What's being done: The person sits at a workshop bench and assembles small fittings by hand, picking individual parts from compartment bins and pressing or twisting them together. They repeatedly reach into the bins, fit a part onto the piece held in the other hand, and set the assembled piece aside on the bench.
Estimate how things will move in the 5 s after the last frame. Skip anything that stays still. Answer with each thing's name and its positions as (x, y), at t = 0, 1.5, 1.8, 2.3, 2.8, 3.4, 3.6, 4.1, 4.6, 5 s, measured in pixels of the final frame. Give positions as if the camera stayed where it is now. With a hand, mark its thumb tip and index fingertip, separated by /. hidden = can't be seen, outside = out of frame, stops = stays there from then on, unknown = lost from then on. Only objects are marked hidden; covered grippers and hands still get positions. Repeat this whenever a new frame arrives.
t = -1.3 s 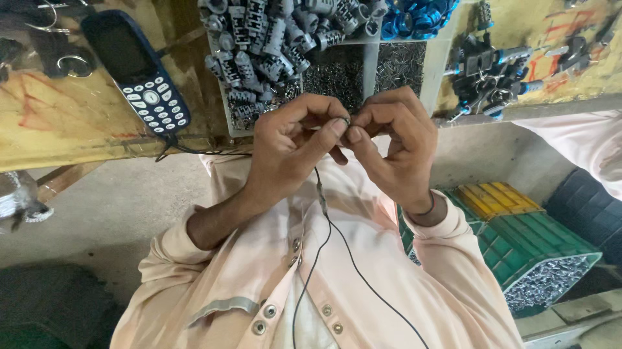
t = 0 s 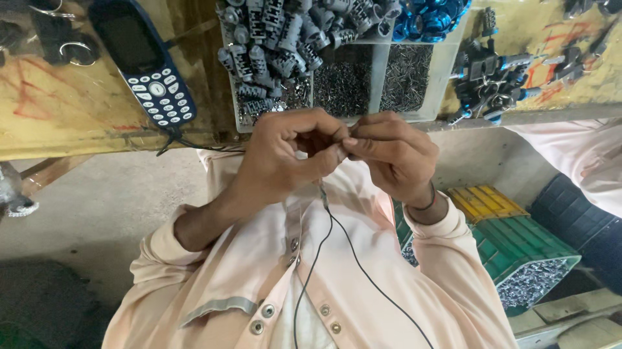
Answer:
bunch of black keys with lock cylinders: (491, 80) (491, 80) (491, 80) (491, 80) (491, 80) (491, 80) (480, 84) (508, 99) (565, 89) (448, 133)
grey lock cylinder: hidden (356, 141) (352, 145) (355, 128) (350, 140) (344, 153) (341, 151) (343, 154) (357, 148) hidden
blue metal cap: hidden hidden hidden (370, 130) (364, 142) (356, 157) (353, 154) (355, 158) (368, 152) (386, 155)
left hand: (340, 152)/(344, 145) (352, 147)/(349, 129) (345, 152)/(350, 140) (345, 147)/(350, 135) (340, 169)/(355, 149) (350, 167)/(363, 144) (347, 165)/(360, 143) (351, 169)/(362, 145) (364, 158)/(378, 136) (377, 157)/(394, 135)
right hand: (346, 145)/(353, 140) (345, 140)/(360, 111) (432, 28)/(437, 34) (383, 141)/(378, 123) (354, 152)/(361, 117) (488, 116)/(501, 87) (466, 120)/(482, 94) (548, 115)/(570, 97) outside/(601, 118) (428, 153)/(441, 141)

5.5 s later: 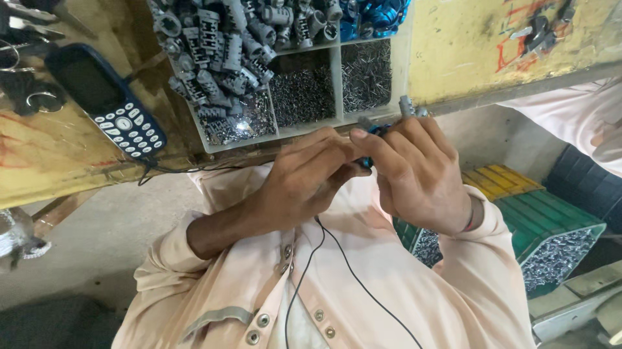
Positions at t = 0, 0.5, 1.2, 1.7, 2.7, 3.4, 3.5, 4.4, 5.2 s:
bunch of black keys with lock cylinders: (400, 120) (525, 102) (446, 60) stops
left hand: (355, 171)/(359, 155) (279, 129)/(272, 94) (254, 132)/(244, 134) (255, 135)/(249, 126) (318, 127)/(317, 110) (313, 136)/(316, 117) (311, 136)/(315, 114) (322, 131)/(319, 122) (328, 144)/(329, 138)
right hand: (385, 152)/(369, 128) (571, 77)/(612, 54) (313, 116)/(316, 104) (310, 116)/(312, 103) (339, 118)/(338, 113) (338, 130)/(342, 121) (335, 131)/(341, 121) (393, 89)/(396, 86) (343, 135)/(340, 131)

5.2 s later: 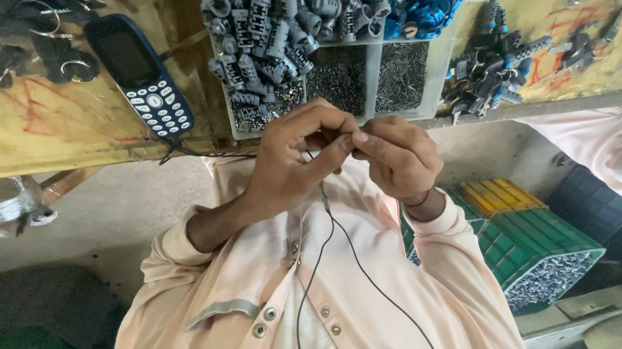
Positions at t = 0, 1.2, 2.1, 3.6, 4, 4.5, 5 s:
grey lock cylinder: hidden hidden hidden (354, 118) (344, 113) (344, 139) (352, 123)
left hand: (352, 142)/(352, 136) (345, 149)/(346, 144) (351, 145)/(356, 135) (341, 129)/(335, 128) (340, 125)/(334, 113) (340, 145)/(342, 129) (348, 142)/(337, 138)
right hand: (364, 135)/(363, 130) outside outside (370, 108)/(356, 102) (359, 121)/(353, 106) outside/(435, 1) (374, 138)/(368, 113)

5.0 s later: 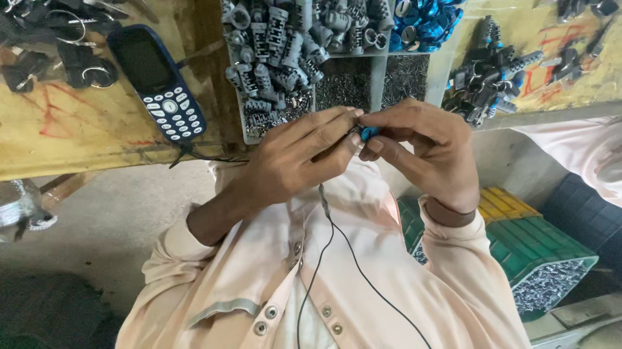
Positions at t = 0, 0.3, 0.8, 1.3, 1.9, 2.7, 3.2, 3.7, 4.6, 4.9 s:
bunch of black keys with lock cylinders: (486, 80) (486, 80) (486, 80) (471, 86) (476, 82) (476, 118) (455, 128) (438, 134) (520, 61) (520, 61)
grey lock cylinder: (356, 130) (354, 136) hidden hidden hidden hidden hidden (399, 178) hidden hidden
blue metal cap: (369, 134) (363, 134) (357, 141) (352, 149) (354, 145) (397, 157) (396, 170) (412, 181) hidden hidden
left hand: (352, 148)/(342, 144) (344, 147)/(343, 146) (344, 156)/(359, 138) (351, 152)/(363, 133) (347, 150)/(362, 131) (378, 157)/(406, 139) (387, 171)/(387, 162) (406, 196)/(417, 140) (280, 126)/(273, 119) (277, 134)/(274, 127)
right hand: (377, 145)/(371, 121) (371, 141)/(371, 116) (358, 164)/(372, 106) (473, 93)/(483, 77) (495, 84)/(497, 78) (429, 161)/(454, 152) (431, 176)/(414, 150) (414, 198)/(427, 168) (370, 132)/(378, 118) (343, 122)/(348, 111)

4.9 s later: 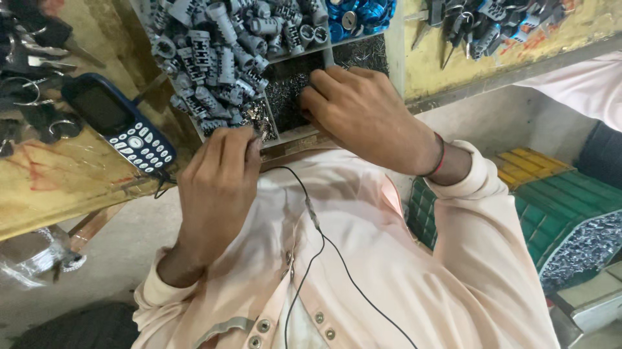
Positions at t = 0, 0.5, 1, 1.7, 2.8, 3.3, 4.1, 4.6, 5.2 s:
left hand: (256, 145)/(250, 139) (272, 144)/(267, 135) (291, 130)/(289, 120) (315, 130)/(315, 113) (314, 140)/(312, 131) (329, 141)/(326, 135) (327, 137)/(326, 127) (323, 139)/(327, 133) (323, 138)/(322, 127)
right hand: (321, 118)/(324, 107) (308, 115)/(316, 104) (315, 106)/(320, 95) (330, 121)/(339, 114) (324, 127)/(318, 92) (367, 97)/(374, 88) (381, 85)/(392, 77) (345, 137)/(350, 125) (339, 131)/(337, 128)

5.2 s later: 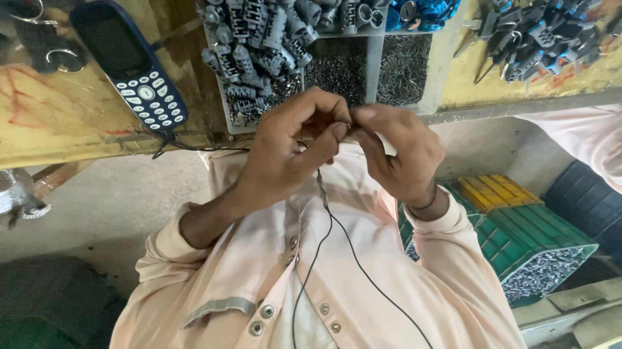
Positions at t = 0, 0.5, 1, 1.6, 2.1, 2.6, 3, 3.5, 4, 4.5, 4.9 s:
grey lock cylinder: hidden hidden hidden (355, 124) (353, 134) (355, 123) (346, 116) (347, 115) (349, 115) (350, 139) (350, 158)
blue metal cap: hidden hidden hidden hidden hidden hidden hidden hidden hidden (359, 142) (361, 160)
left hand: (343, 130)/(343, 118) (339, 146)/(341, 134) (343, 143)/(344, 135) (341, 132)/(337, 129) (340, 141)/(328, 140) (340, 126)/(331, 125) (341, 131)/(332, 121) (345, 144)/(346, 134) (344, 134)/(352, 124) (343, 153)/(337, 150) (350, 164)/(361, 141)
right hand: (357, 125)/(358, 122) (352, 138)/(355, 139) (400, 4)/outside (363, 116)/(361, 106) (355, 121)/(356, 115) (360, 120)/(361, 107) (356, 116)/(360, 109) outside outside/(472, 1) (371, 145)/(380, 121) (383, 144)/(379, 112)

